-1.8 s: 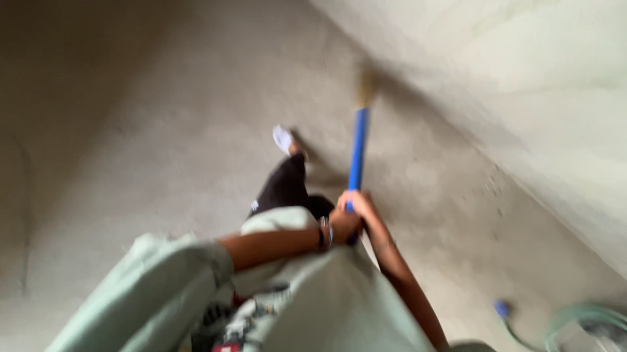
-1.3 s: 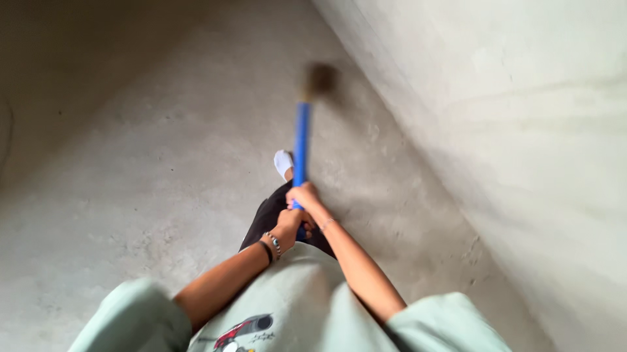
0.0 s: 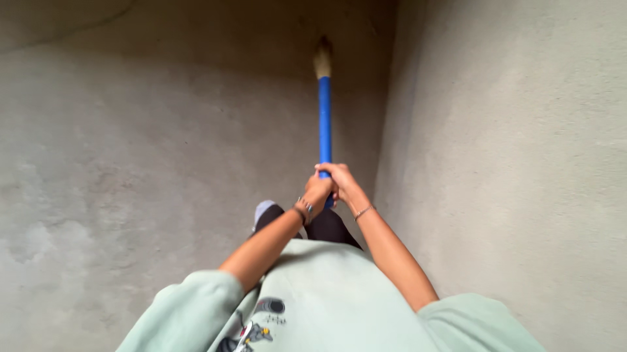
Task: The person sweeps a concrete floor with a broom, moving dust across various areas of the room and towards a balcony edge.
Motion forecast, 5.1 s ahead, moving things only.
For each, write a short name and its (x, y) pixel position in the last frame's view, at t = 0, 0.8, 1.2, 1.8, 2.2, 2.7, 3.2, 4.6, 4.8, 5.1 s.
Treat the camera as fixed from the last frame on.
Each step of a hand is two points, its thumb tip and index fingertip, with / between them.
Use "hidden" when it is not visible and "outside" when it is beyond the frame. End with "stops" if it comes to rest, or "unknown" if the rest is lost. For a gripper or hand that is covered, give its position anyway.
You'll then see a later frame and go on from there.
grass broom with blue handle: (324, 119) (263, 118) (337, 85) (175, 76) (288, 31) (210, 26) outside outside outside outside
left hand: (335, 185)/(332, 175) (306, 168)/(303, 165) (331, 136)/(327, 135) (242, 112)/(240, 111) (291, 86)/(288, 84) (243, 69)/(243, 70) outside outside outside outside
right hand: (317, 167)/(318, 178) (281, 160)/(287, 166) (318, 116)/(319, 126) (215, 117)/(225, 119) (280, 73)/(284, 84) (220, 67)/(228, 74) outside/(279, 4) outside outside outside

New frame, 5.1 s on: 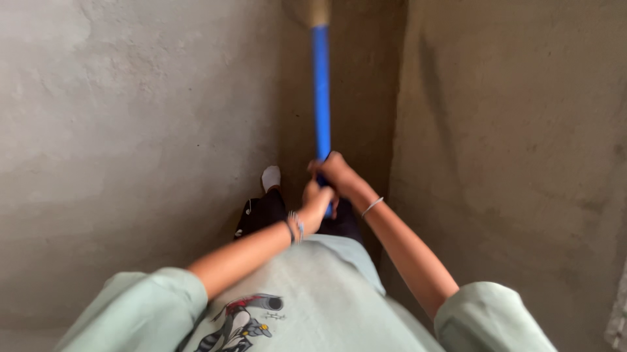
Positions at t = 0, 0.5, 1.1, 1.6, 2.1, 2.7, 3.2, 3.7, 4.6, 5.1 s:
grass broom with blue handle: (321, 88) (283, 181) (266, 43) (228, 42) outside outside outside outside outside outside
left hand: (332, 192)/(333, 191) (338, 170)/(348, 167) (333, 127)/(326, 128) (283, 70)/(285, 73) (282, 33)/(280, 33) outside outside outside outside outside
right hand: (312, 165)/(314, 170) (320, 193)/(325, 191) (290, 121)/(298, 119) (261, 89)/(269, 90) (252, 19)/(259, 27) outside outside outside outside outside

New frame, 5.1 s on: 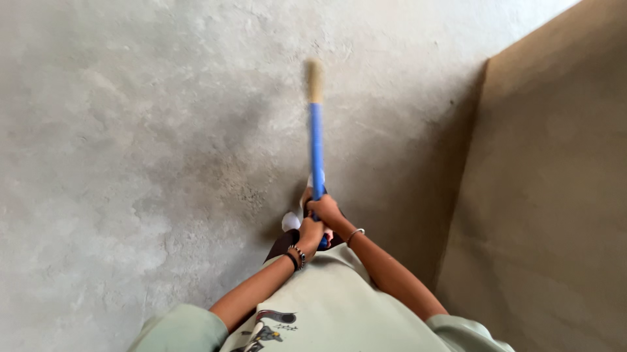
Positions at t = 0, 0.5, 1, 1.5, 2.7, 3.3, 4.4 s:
grass broom with blue handle: (316, 142) (285, 133) (335, 75) (271, 84) (309, 8) outside outside
left hand: (328, 226)/(330, 230) (314, 179)/(318, 180) (316, 148)/(319, 143) (315, 133)/(319, 135) (325, 58)/(328, 59) (312, 34)/(301, 31) outside
right hand: (309, 205)/(312, 209) (290, 171)/(295, 173) (311, 137)/(316, 145) (292, 134)/(300, 137) (301, 46)/(304, 55) (291, 30)/(297, 36) outside

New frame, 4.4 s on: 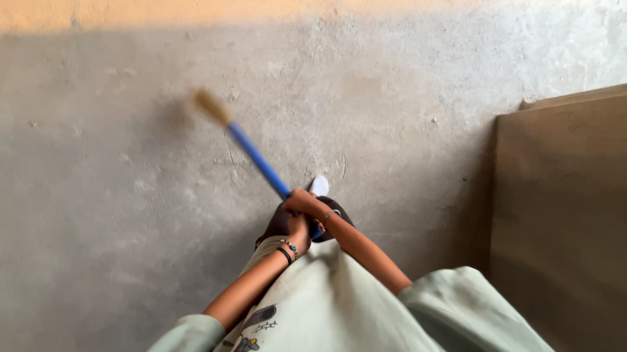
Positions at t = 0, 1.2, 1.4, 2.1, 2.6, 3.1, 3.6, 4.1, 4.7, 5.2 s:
grass broom with blue handle: (255, 156) (258, 75) (326, 75) (252, 10) outside outside outside outside outside outside
left hand: (308, 204)/(311, 211) (311, 127)/(315, 128) (335, 140)/(337, 139) (296, 70)/(301, 73) (341, 32)/(341, 34) (312, 16)/(316, 22) outside/(350, 2) outside outside outside
right hand: (289, 211)/(294, 211) (288, 126)/(291, 131) (313, 120)/(313, 127) (276, 74)/(280, 79) (343, 12)/(339, 17) (295, 16)/(298, 24) outside outside outside outside

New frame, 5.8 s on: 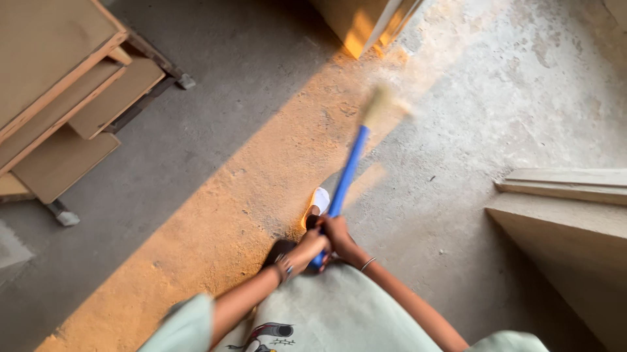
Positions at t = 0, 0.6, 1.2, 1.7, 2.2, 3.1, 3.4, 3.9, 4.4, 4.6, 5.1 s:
grass broom with blue handle: (351, 167) (345, 144) (335, 200) (406, 124) (378, 202) (401, 263) (424, 176) (434, 298) (461, 177) (492, 193) (489, 173)
left hand: (328, 247)/(330, 241) (328, 206)/(328, 202) (305, 184)/(305, 184) (339, 142)/(336, 142) (355, 192)/(352, 192) (381, 246)/(380, 244) (373, 211)/(372, 211) (401, 283)/(400, 285) (412, 225)/(412, 226) (434, 244)/(434, 245) (472, 187)/(476, 186)
right hand: (321, 218)/(320, 224) (320, 179)/(316, 185) (316, 172)/(308, 175) (348, 128)/(342, 131) (347, 185)/(339, 184) (377, 234)/(368, 231) (373, 187)/(372, 188) (386, 278)/(384, 277) (413, 199)/(413, 201) (439, 217)/(435, 220) (454, 169)/(451, 172)

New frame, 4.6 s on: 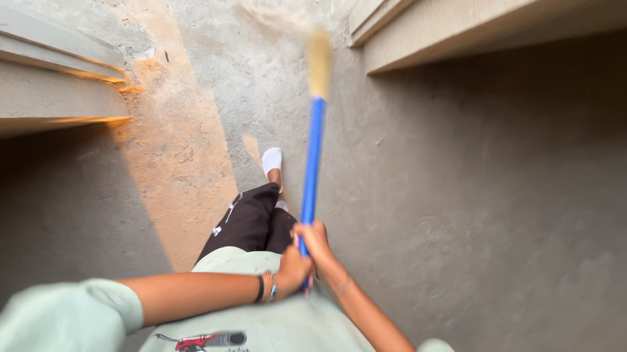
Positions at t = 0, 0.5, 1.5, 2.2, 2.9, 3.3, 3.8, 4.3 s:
grass broom with blue handle: (313, 152) (293, 135) (295, 30) (301, 106) (260, 11) (280, 7) outside outside
left hand: (311, 264)/(312, 266) (289, 179)/(290, 178) (373, 56)/(372, 54) (359, 31)/(353, 36) (340, 52)/(322, 56) (341, 40)/(326, 38) (345, 59)/(335, 57) (321, 21)/(315, 21)
right hand: (296, 231)/(296, 237) (272, 159)/(273, 164) (341, 68)/(344, 69) (348, 62)/(347, 67) (305, 62)/(309, 63) (316, 47)/(312, 44) (315, 43)/(318, 55) (280, 20)/(285, 27)

